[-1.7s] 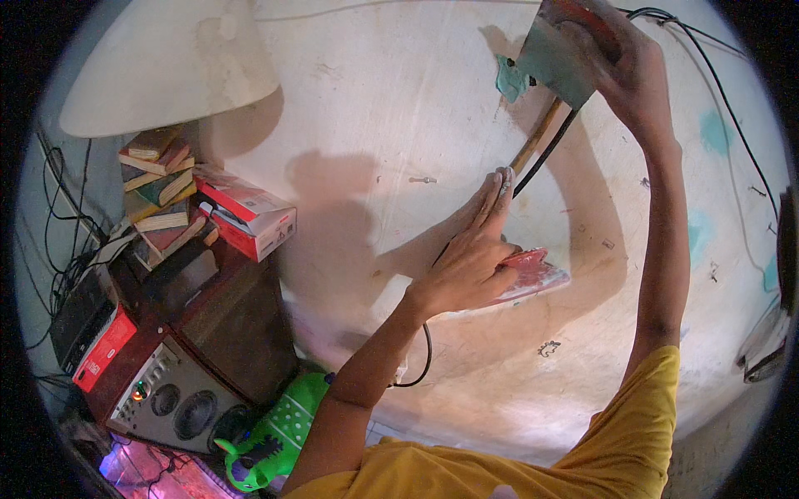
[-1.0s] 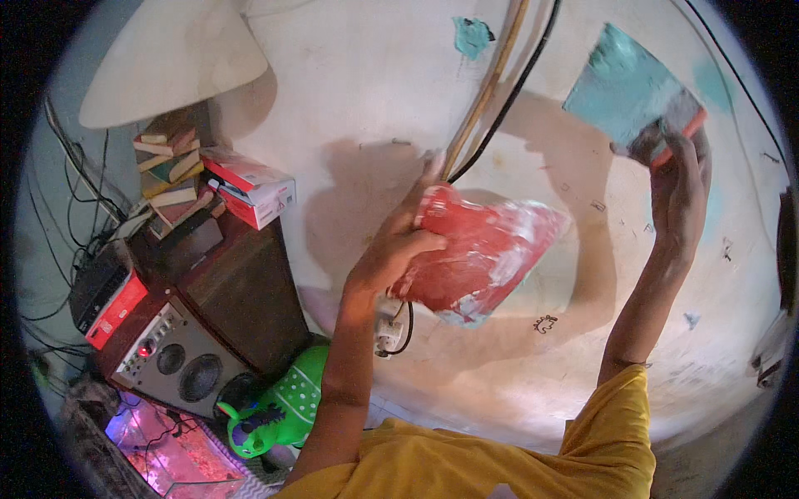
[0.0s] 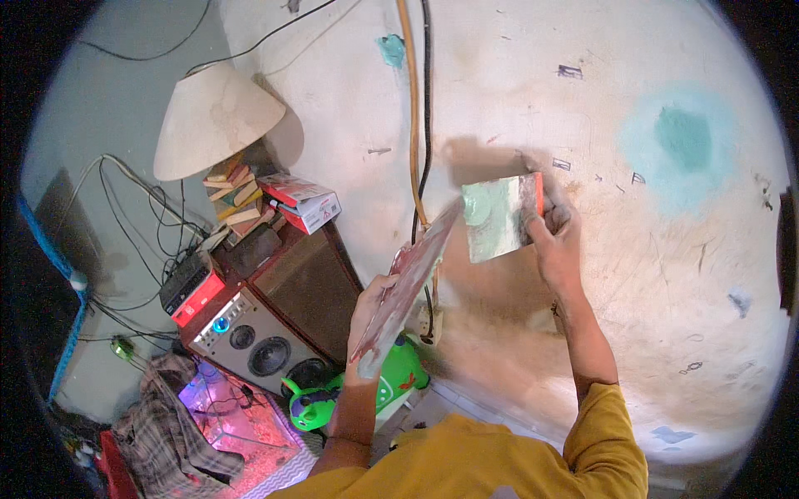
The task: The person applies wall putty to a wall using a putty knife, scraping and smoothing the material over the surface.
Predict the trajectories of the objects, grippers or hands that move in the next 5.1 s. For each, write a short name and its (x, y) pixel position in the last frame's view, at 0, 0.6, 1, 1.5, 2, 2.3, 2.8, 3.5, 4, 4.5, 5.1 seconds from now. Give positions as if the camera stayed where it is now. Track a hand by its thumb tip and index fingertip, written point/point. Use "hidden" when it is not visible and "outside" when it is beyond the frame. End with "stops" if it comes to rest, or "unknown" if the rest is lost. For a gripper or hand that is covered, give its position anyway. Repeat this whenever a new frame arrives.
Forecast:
metal putty knife with orange grip: (502, 216) (461, 264) (409, 246) (351, 250) (375, 291) (430, 264) (423, 280) (473, 235) (457, 260) (449, 289) (533, 80)
wide red plastic scraper: (406, 287) (389, 315) (377, 317) (367, 320) (353, 296) (368, 311) (360, 326) (374, 324) (379, 310) (386, 305) (443, 238)
left hand: (390, 275)/(407, 269) (373, 278)/(394, 281) (360, 291)/(377, 286) (345, 284)/(366, 281) (327, 279)/(347, 274) (340, 288)/(361, 286) (343, 295)/(365, 291) (347, 287)/(365, 274) (364, 270)/(387, 261) (370, 269)/(389, 261) (421, 222)/(440, 191)
right hand: (528, 217)/(533, 181) (494, 255)/(495, 219) (428, 277)/(417, 262) (360, 296)/(360, 270) (386, 328)/(381, 311) (446, 258)/(447, 232) (436, 271)/(444, 233) (478, 212)/(477, 184) (461, 239)/(448, 215) (448, 266)/(435, 241) (577, 113)/(571, 72)

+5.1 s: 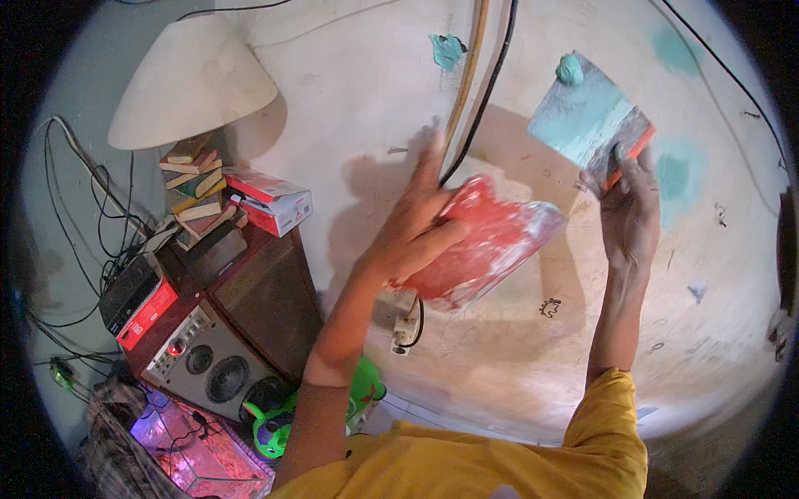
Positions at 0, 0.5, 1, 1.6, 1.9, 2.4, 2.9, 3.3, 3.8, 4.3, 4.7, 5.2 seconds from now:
metal putty knife with orange grip: (591, 120) (503, 46) (478, 47) (483, 36) (497, 29) (506, 36) (521, 42) (515, 60) (520, 57) (492, 59) (462, 44) (456, 44)
wide red plastic scraper: (481, 243) (515, 209) (525, 203) (521, 205) (521, 203) (518, 208) (518, 209) (516, 212) stops
left hand: (463, 227)/(475, 197) (499, 194)/(508, 175) (513, 192)/(529, 172) (511, 197)/(517, 177) (511, 195)/(518, 176) (510, 196)/(522, 183) (511, 196)/(519, 178) (513, 195)/(518, 181) (507, 193)/(514, 183) (509, 203)/(516, 193) (511, 201)/(519, 193) (512, 196)/(518, 177)
right hand: (626, 156)/(617, 121) (559, 84)/(529, 51) (516, 75)/(477, 60) (514, 72)/(482, 50) (534, 59)/(500, 38) (525, 27)/outside (538, 38)/(548, 2) (529, 60)/(549, 25) (537, 57)/(554, 24) (508, 63)/(512, 18) (489, 55)/(444, 6) (471, 50)/(451, 14)

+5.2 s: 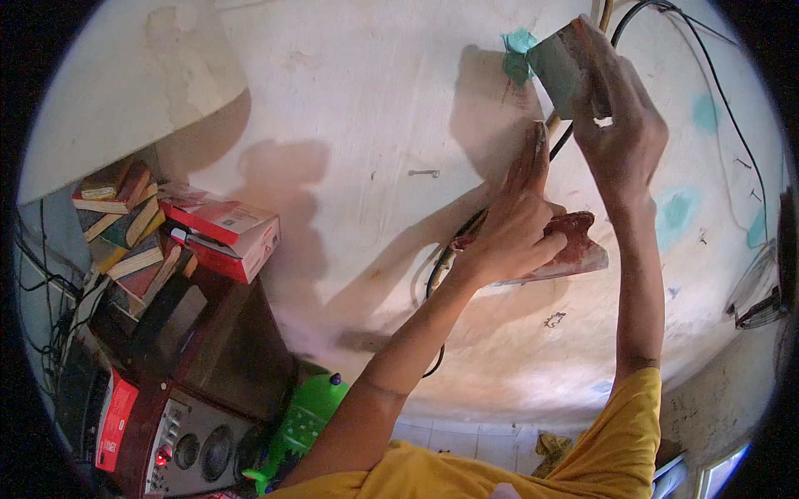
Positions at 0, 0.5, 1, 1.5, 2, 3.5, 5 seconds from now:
metal putty knife with orange grip: (569, 69) (568, 64) (562, 64) (568, 71) (566, 70) (559, 60) (551, 51)
left hand: (557, 233)/(554, 208) (557, 235)/(552, 214) (557, 233)/(560, 219) (556, 240)/(558, 225) (559, 238)/(559, 221) (558, 237)/(557, 221) (561, 232)/(548, 155)

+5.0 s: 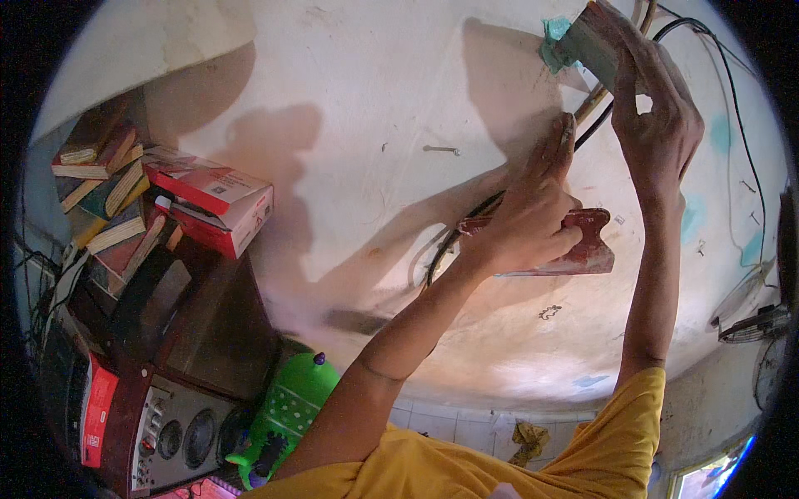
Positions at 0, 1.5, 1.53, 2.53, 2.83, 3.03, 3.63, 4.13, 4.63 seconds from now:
metal putty knife with orange grip: (594, 47) (626, 70) (629, 71) (483, 311) (491, 331) (520, 340) (458, 310) (489, 291) (527, 277)
wide red plastic scraper: (567, 246) (465, 215) (468, 215) (386, 345) (379, 328) (372, 322) (370, 356) (378, 349) (384, 355)
left hand: (575, 227)/(571, 149) (408, 195)/(419, 173) (415, 193)/(425, 172) (362, 310)/(380, 305) (345, 296)/(366, 290) (349, 300)/(368, 289) (343, 307)/(363, 297) (355, 305)/(366, 286) (355, 304)/(366, 285)
right hand: (626, 72)/(621, 41) (654, 79)/(659, 43) (657, 83)/(661, 47) (500, 341)/(506, 332) (508, 361)/(514, 354) (538, 359)/(543, 348) (484, 304)/(467, 278) (513, 285)/(496, 255) (546, 269)/(544, 237)

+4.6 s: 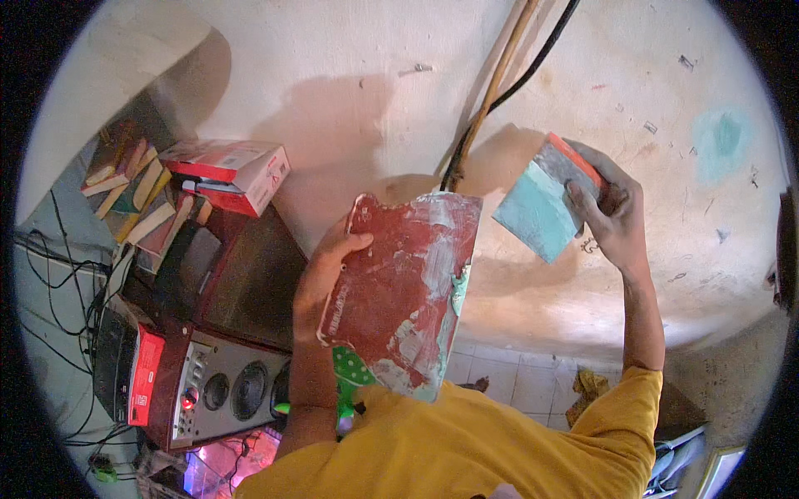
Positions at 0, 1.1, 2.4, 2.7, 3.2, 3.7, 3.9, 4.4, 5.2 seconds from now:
metal putty knife with orange grip: (549, 197) (514, 300) outside outside outside outside outside outside outside
wide red plastic scraper: (402, 289) (414, 295) (549, 195) (551, 188) (542, 189) (534, 188) (534, 186) (535, 193) (533, 197)
left hand: (366, 238)/(382, 220) (392, 240)/(410, 224) (541, 198)/(537, 172) (544, 191)/(534, 170) (533, 184)/(517, 165) (526, 175)/(519, 161) (522, 175)/(515, 159) (526, 181)/(515, 164) (525, 183)/(515, 164)
right hand: (569, 187)/(565, 150) (531, 273)/(511, 244) unknown

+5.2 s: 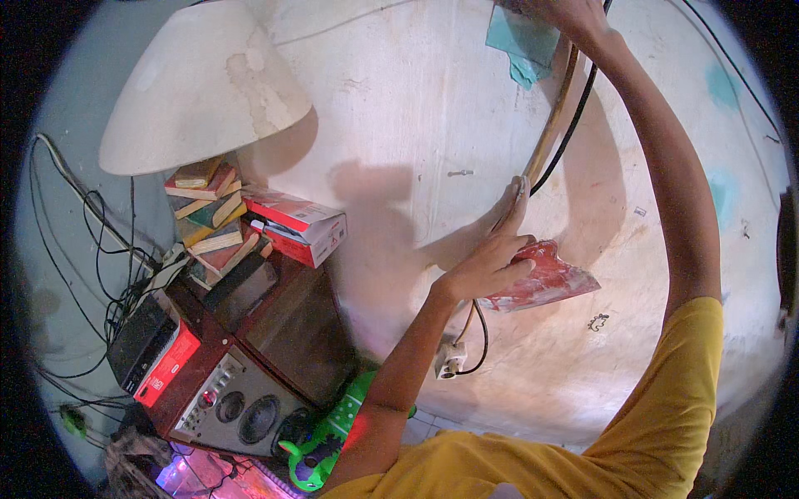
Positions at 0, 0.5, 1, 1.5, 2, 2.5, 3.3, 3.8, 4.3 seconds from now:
metal putty knife with orange grip: (524, 27) (540, 19) (572, 174) (514, 92) (505, 68) (491, 77) (495, 102) (599, 67) (584, 69)
wide red plastic scraper: (541, 277) (542, 278) (544, 282) (546, 283) (538, 282) (523, 295) (542, 279) stops
left hand: (533, 265)/(527, 251) (533, 264)/(531, 245) (538, 268)/(540, 238) (542, 270)/(541, 257) (536, 269)/(543, 253) (541, 273)/(553, 249) (538, 263)/(536, 248) (542, 267)/(540, 236) (538, 266)/(531, 251)
right hand: outside/(546, 0) outside (599, 167)/(610, 149) (517, 124)/(519, 124) (492, 84)/(491, 73) (477, 102)/(477, 77) (488, 122)/(494, 100) (610, 90)/(639, 82) (591, 91)/(622, 81)

